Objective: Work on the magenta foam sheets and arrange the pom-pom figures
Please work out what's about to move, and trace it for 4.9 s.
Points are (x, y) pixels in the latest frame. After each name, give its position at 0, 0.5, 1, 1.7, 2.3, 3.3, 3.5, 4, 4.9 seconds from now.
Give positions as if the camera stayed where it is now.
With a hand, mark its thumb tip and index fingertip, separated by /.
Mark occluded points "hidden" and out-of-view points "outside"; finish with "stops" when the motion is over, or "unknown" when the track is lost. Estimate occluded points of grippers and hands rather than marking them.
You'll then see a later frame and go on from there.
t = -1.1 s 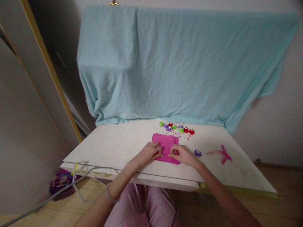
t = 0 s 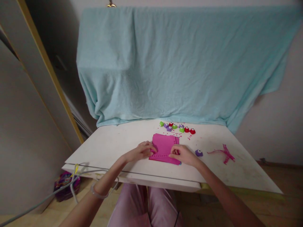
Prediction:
left hand: (153, 154)/(157, 153) (158, 155)/(155, 155) (158, 155)/(155, 155) (161, 161)/(167, 158) (147, 169)/(155, 157) (166, 176)/(165, 160) (165, 175)/(165, 159) (165, 175)/(166, 159) (166, 169)/(168, 157)

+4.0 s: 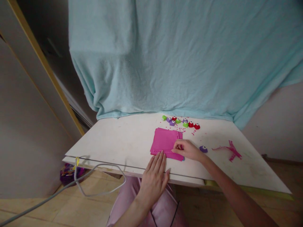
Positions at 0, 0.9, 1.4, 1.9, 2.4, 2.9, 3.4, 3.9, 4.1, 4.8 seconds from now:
left hand: (168, 171)/(169, 156) (169, 165)/(171, 153) (167, 166)/(171, 153) (168, 166)/(172, 154) (168, 166)/(173, 155) (171, 166)/(176, 156) (158, 165)/(164, 155) (156, 165)/(163, 154) (151, 165)/(158, 154) (160, 169)/(164, 156)
right hand: (173, 150)/(176, 152) (174, 151)/(176, 152) (177, 161)/(169, 153) (181, 159)/(175, 157) (185, 159)/(180, 156) (181, 162)/(174, 155) (180, 160)/(174, 155) (177, 163)/(168, 153) stops

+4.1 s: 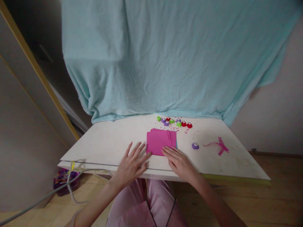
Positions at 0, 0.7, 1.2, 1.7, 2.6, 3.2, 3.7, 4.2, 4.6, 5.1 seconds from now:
left hand: (147, 163)/(153, 153) (155, 166)/(158, 154) (156, 164)/(158, 153) (149, 163)/(155, 154) (143, 165)/(148, 154) (144, 166)/(148, 155) (144, 158)/(146, 148) (149, 150)/(149, 151) (147, 147)/(150, 149) (146, 147)/(149, 144)
right hand: (171, 160)/(161, 151) (170, 161)/(160, 153) (171, 160)/(164, 154) (176, 160)/(168, 153) (176, 160)/(168, 153) (176, 159)/(169, 153) (176, 159)/(169, 153) (176, 156)/(173, 146) (162, 150)/(158, 142) (152, 149)/(151, 148)

